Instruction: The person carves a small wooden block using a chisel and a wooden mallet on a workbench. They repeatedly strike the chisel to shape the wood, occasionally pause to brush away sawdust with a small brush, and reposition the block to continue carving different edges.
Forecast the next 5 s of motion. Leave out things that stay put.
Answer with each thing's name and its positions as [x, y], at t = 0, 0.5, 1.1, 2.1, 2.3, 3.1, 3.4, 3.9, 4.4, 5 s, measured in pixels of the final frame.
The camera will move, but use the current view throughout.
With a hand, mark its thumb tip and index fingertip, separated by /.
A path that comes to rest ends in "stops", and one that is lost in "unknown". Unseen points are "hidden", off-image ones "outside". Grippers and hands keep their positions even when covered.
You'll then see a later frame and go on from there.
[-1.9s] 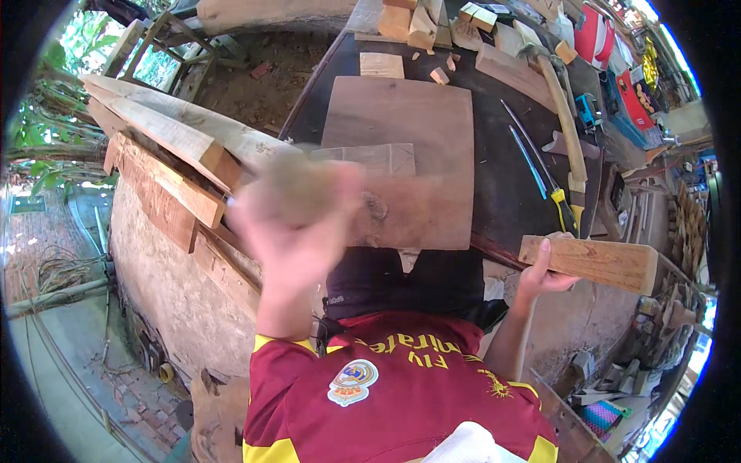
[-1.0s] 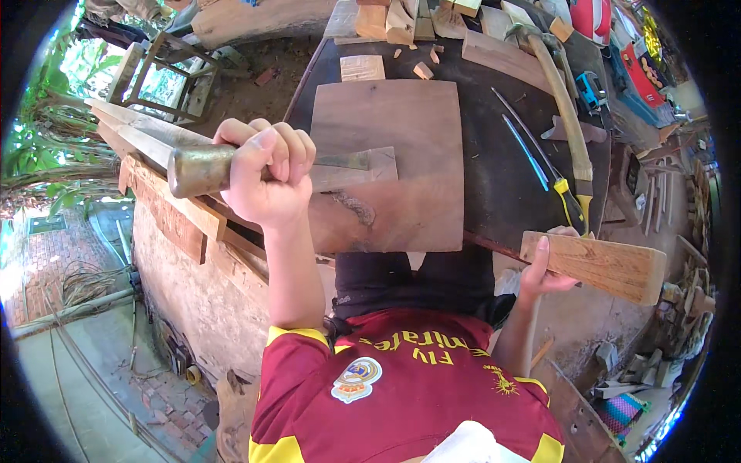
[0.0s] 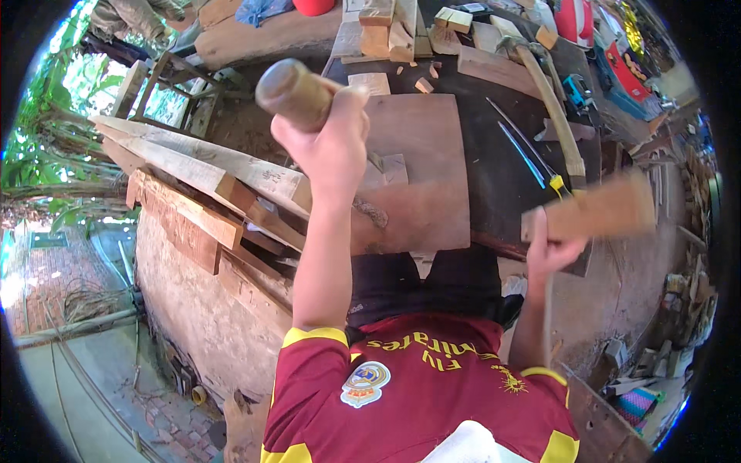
wood-handled chisel: [318, 116] [355, 93] [423, 93] [474, 120] [467, 117] [472, 126] [462, 118] [451, 121] [435, 122] [456, 108]
long wooden mallet block: [591, 213] [617, 171] [653, 77] [666, 160] [606, 87] [639, 153] [635, 154] [586, 108] [630, 148] [626, 152]
left hand: [359, 86]/[346, 107] [387, 80]/[380, 102] [460, 96]/[444, 94] [511, 120]/[495, 105] [504, 120]/[488, 105] [499, 121]/[486, 108] [497, 115]/[483, 104] [486, 121]/[475, 109] [471, 119]/[461, 109] [490, 99]/[478, 90]

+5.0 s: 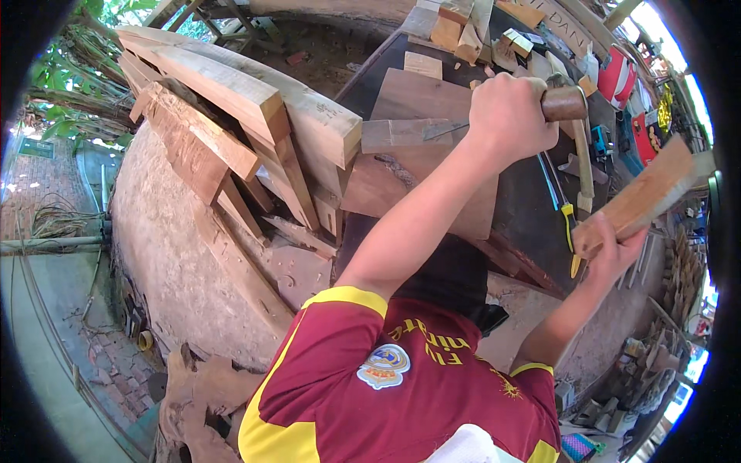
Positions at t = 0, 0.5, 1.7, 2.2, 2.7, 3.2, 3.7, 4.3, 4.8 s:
wood-handled chisel: [512, 113] [506, 107] [508, 119] [494, 171] [470, 295] [309, 333] [282, 311] [362, 333] [473, 305]
long wooden mallet block: [634, 199] [620, 120] [633, 181] [580, 162] [508, 172] [517, 189] stops
left hand: [544, 116]/[535, 106] [537, 107]/[526, 98] [535, 127]/[525, 112] [524, 184]/[520, 172] [505, 312]/[509, 287] [356, 321]/[346, 301] [323, 307]/[318, 288] [405, 349]/[414, 283] [311, 300]/[307, 297]
right hand: [604, 214]/[637, 202] [606, 173]/[635, 152] [586, 174]/[612, 161] [552, 207]/[584, 181] [512, 218]/[533, 185] outside outside [388, 338]/[394, 305] [454, 308]/[463, 295]

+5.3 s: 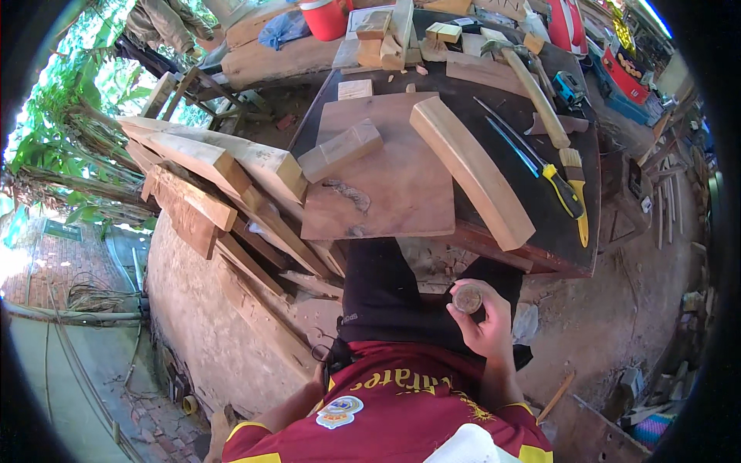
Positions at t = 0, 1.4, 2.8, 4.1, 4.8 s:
wood-handled chisel: [465, 301] [464, 280] [487, 281] [498, 301] [490, 295]
small marked wooden block: [340, 150] [340, 150] [340, 150] [374, 173] [368, 181]
left hand: [329, 354]/[344, 357] [328, 349]/[348, 348] [300, 249]/[297, 246] [361, 201]/[347, 170] [355, 216]/[338, 186]
right hand: [453, 307]/[460, 288] [441, 288]/[447, 270] [466, 293]/[473, 277] [481, 315]/[490, 299] [472, 306]/[480, 287]

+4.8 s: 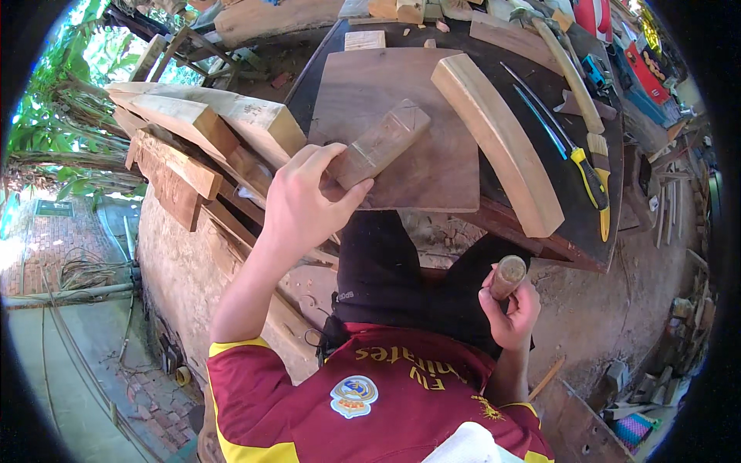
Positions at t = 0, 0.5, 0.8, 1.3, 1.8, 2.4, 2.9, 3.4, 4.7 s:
wood-handled chisel: [505, 281] [513, 279] [537, 285] [547, 276] [506, 253] [533, 259] [499, 128] [459, 128] [356, 63]
small marked wooden block: [380, 144] [375, 143] [373, 145] [374, 159] [349, 154] [361, 141] stops
left hand: [362, 184]/[344, 148] [352, 182]/[330, 127] [350, 186]/[328, 132] [335, 190]/[329, 141] [424, 168]/[412, 124] [411, 165]/[403, 129] [447, 285]/[452, 277] [442, 274]/[444, 263] [413, 41]/[408, 38]
right hand: [484, 292]/[494, 272] [489, 289]/[500, 270] [530, 289]/[536, 266] [579, 291]/[556, 264] [577, 259]/[558, 226] [585, 266]/[572, 245] [583, 89]/[576, 82] [475, 73]/[476, 56] [522, 153]/[547, 123]

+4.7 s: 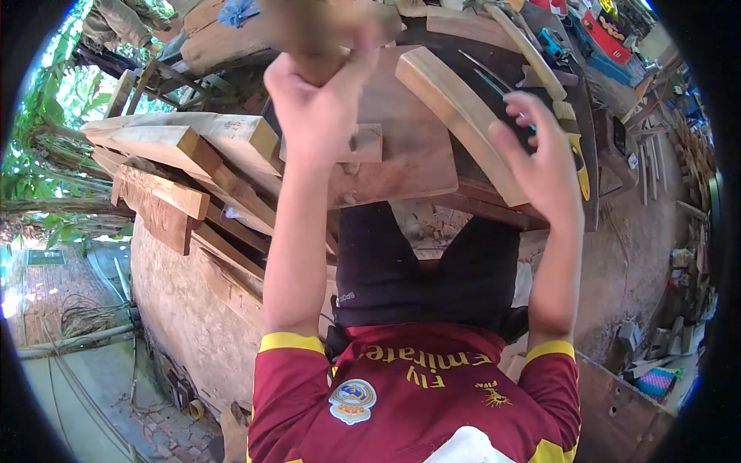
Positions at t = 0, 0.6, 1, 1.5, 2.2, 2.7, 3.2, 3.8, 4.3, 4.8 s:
wood-handled chisel: [322, 67] [273, 90] [274, 83] [304, 61] [342, 44] [436, 75] [446, 95] [450, 100] [444, 107] [442, 112]
long wooden mallet block: [465, 119] [459, 111] [460, 110] [474, 90] [643, 52] [605, 96] [707, 228] [692, 200] [591, 85] [665, 225]
left hand: [370, 40]/[365, 38] [308, 45]/[284, 83] [313, 32]/[291, 59] [348, 34]/[338, 58] [394, 41]/[383, 55] [470, 79]/[450, 71] [484, 94]/[463, 85] [487, 102]/[472, 98] [471, 101]/[460, 94] [477, 118]/[470, 105]
right hand: [487, 126]/[508, 96] [482, 166]/[502, 120] [485, 166]/[506, 120] [506, 148]/[512, 80] unknown

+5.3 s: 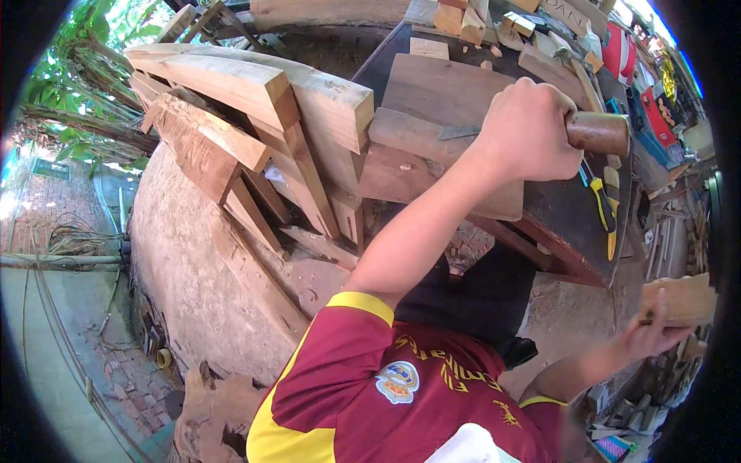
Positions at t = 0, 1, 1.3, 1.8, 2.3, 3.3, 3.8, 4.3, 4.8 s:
wood-handled chisel: [536, 131] [534, 130] [535, 117] [542, 126] [524, 135] [532, 128] [519, 105] [521, 115] [525, 121]
long wooden mallet block: [677, 302] [663, 272] [691, 248] [670, 225] [623, 161] [662, 258] [632, 114] [607, 152] [635, 168]
left hand: [567, 144]/[560, 129] [565, 139]/[556, 128] [564, 126]/[557, 107] [564, 134]/[555, 122] [554, 150]/[553, 137] [561, 139]/[552, 126] [549, 111]/[540, 95] [551, 123]/[546, 105] [554, 133]/[541, 121]
right hand: [663, 293]/[691, 298] [649, 269]/[686, 265] unknown

